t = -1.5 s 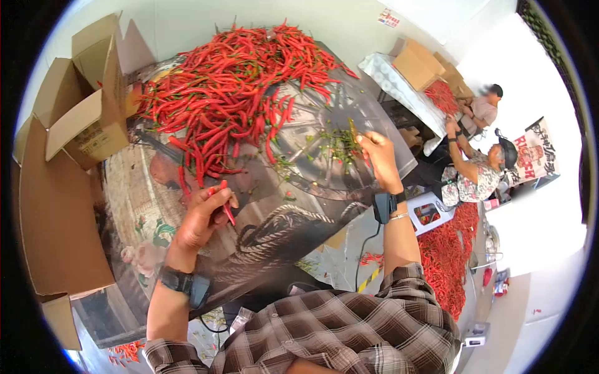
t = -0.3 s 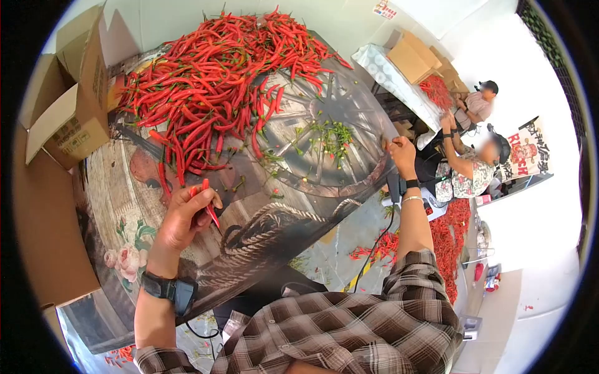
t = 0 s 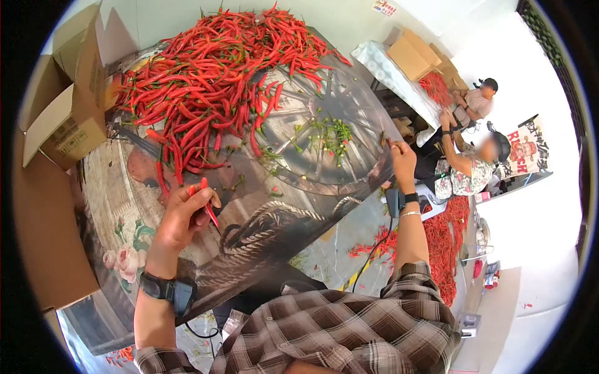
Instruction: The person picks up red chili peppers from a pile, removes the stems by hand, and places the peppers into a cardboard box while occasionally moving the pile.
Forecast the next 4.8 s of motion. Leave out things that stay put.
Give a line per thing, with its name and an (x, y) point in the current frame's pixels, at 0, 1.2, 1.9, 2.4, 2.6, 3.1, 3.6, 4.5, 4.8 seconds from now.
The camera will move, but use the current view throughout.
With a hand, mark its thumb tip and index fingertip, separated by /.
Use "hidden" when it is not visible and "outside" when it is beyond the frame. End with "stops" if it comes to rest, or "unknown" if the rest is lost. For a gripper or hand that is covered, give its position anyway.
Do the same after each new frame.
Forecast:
bunch of red chili peppers: (207, 201) (204, 201) (205, 201) (208, 204) (208, 202) (208, 200) (237, 170) (225, 163) (241, 207)
clump of green chili stems: (332, 136) (294, 145) (268, 182) (263, 185) (255, 187) (261, 199) (259, 202) hidden hidden
left hand: (210, 189)/(214, 206) (208, 191)/(216, 206) (207, 189)/(213, 204) (210, 190)/(215, 203) (210, 191)/(215, 204) (211, 190)/(218, 202) (237, 177)/(238, 162) (237, 168)/(232, 160) (252, 212)/(250, 208)
right hand: (394, 145)/(393, 143) (292, 153)/(293, 128) (276, 207)/(277, 159) (259, 215)/(262, 164) (251, 210)/(246, 175) (257, 211)/(252, 194) (259, 213)/(255, 197) (322, 285)/(317, 278) (333, 252)/(331, 249)

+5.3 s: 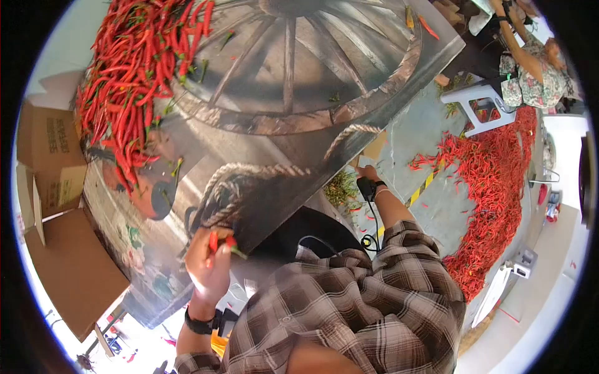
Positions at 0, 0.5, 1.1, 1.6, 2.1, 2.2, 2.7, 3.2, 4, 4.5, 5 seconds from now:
bunch of red chili peppers: (219, 243) (218, 245) (221, 244) (222, 244) (222, 244) (220, 246) (209, 235) (194, 198) (187, 220) (158, 216) (156, 215)
small open cardboard box: (371, 150) (381, 143) (397, 134) (395, 140) (390, 142) stops
left hand: (226, 245)/(227, 236) (232, 236)/(227, 233) (230, 235)/(228, 233) (232, 234)/(227, 232) (230, 235)/(226, 234) (230, 238)/(230, 232) (220, 234)/(224, 226) (204, 203)/(211, 189) (194, 224)/(209, 223) (154, 212)/(177, 222) (154, 212)/(173, 221)
right hand: (354, 176)/(356, 170) (353, 158)/(349, 162) (389, 125)/(389, 127) (360, 141)/(358, 143) (365, 151)/(372, 149) (375, 148)/(375, 150) (410, 128)/(402, 129) (216, 203)/(203, 183) (219, 137)/(214, 134) unknown

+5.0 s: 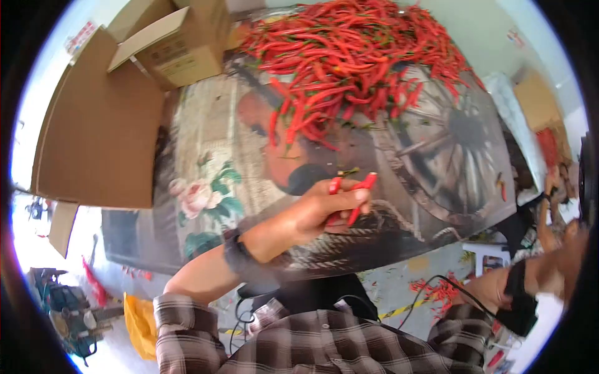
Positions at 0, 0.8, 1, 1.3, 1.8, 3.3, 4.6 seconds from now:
bunch of red chili peppers: (354, 194) (346, 185) (340, 186) (335, 181) (339, 176) (355, 204) (329, 177)
short red chili: hidden hidden (416, 120) (416, 120) (416, 120) (416, 120) (459, 147)
long red chili: hidden (418, 127) (426, 139) (427, 135) (382, 142) hidden hidden
left hand: (366, 192)/(364, 211) (351, 169)/(363, 189) (352, 174)/(362, 189) (349, 165)/(359, 182) (360, 182)/(366, 180) (373, 204)/(370, 211) (344, 162)/(358, 168)
right hand: (575, 239)/(579, 231) (416, 109)/(426, 108) (428, 121)/(430, 119) (433, 119)/(435, 122) (376, 151)/(378, 151) (365, 171)/(367, 180) (461, 143)/(463, 146)

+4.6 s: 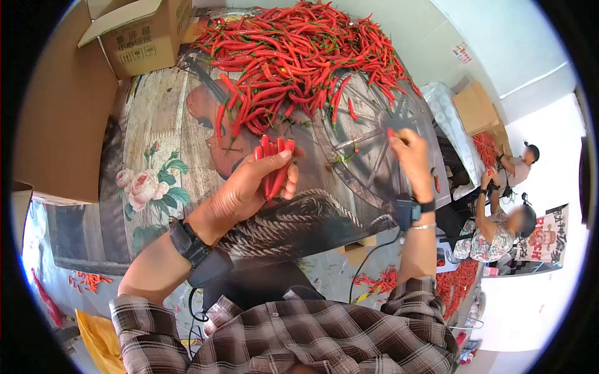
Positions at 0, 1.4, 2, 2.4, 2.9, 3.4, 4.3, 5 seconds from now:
short red chili: (392, 142) (425, 174) stops
slender red chili: (338, 97) (338, 97) (336, 97) (302, 153) (309, 155) hidden hidden hidden
left hand: (288, 149)/(300, 156) (293, 155)/(291, 155) (284, 145)/(284, 153) (289, 155)/(291, 149) (292, 151)/(290, 150) (274, 139)/(283, 143) (286, 153)/(284, 153) (285, 152)/(290, 149)
right hand: (394, 139)/(396, 142) (315, 177)/(313, 163) (338, 128)/(346, 128) (325, 172)/(328, 167) (323, 161)/(327, 159) (362, 111)/(363, 114) (315, 143)/(326, 144) (345, 107)/(350, 106)

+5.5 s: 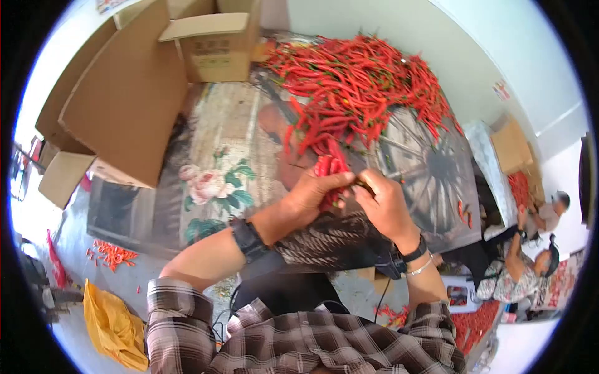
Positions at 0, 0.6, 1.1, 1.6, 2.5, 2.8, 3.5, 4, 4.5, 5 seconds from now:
bunch of red chili peppers: (331, 174) (330, 153) outside hidden hidden hidden hidden hidden hidden hidden
small bunch of red chili peppers: hidden hidden hidden hidden (409, 179) (378, 180) (373, 194) (355, 175) (348, 175) (352, 167)
left hand: (351, 174)/(347, 175) (351, 153)/(344, 153) outside (341, 116)/(352, 137) (353, 161)/(356, 171) (369, 188)/(370, 185) (374, 199)/(369, 212) (365, 186)/(366, 183) (364, 177)/(360, 182) (362, 173)/(360, 187)
right hand: (357, 189)/(365, 188) (403, 194)/(394, 192) (414, 208)/(405, 204) (400, 150)/(402, 153) (415, 164)/(411, 175) (392, 173)/(385, 178) (418, 181)/(418, 171) (397, 175)/(404, 180) (362, 199)/(371, 204) (365, 237)/(362, 241)

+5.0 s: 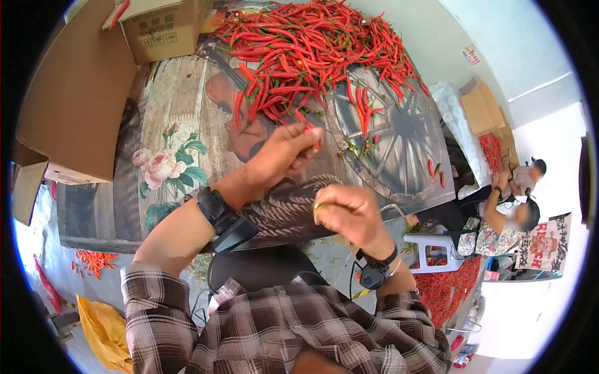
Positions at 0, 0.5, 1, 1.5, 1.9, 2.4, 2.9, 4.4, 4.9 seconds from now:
small bunch of red chili peppers: (307, 128) (297, 127) (296, 124) (297, 124) (297, 122) (299, 123) (298, 122) (305, 139) (304, 125)
orange-red chili: (367, 118) (367, 115) (374, 126) (420, 152) (424, 157) stops
small orange-red chili: hidden hidden hidden (362, 117) (360, 113) (426, 160) (422, 166) stops
left hand: (318, 134)/(318, 149) (305, 124)/(313, 134) (306, 126)/(313, 133) (307, 127)/(313, 132) (307, 128)/(312, 132) (308, 128)/(314, 132) (307, 128)/(312, 131) (313, 127)/(318, 140) (318, 130)/(315, 131)
right hand: (325, 202)/(324, 207) (368, 122)/(373, 122) (385, 136)/(386, 136) (415, 153)/(415, 158) (366, 120)/(370, 117) (425, 157)/(428, 155) (371, 124)/(378, 130) (385, 122)/(385, 117) (332, 146)/(336, 141)

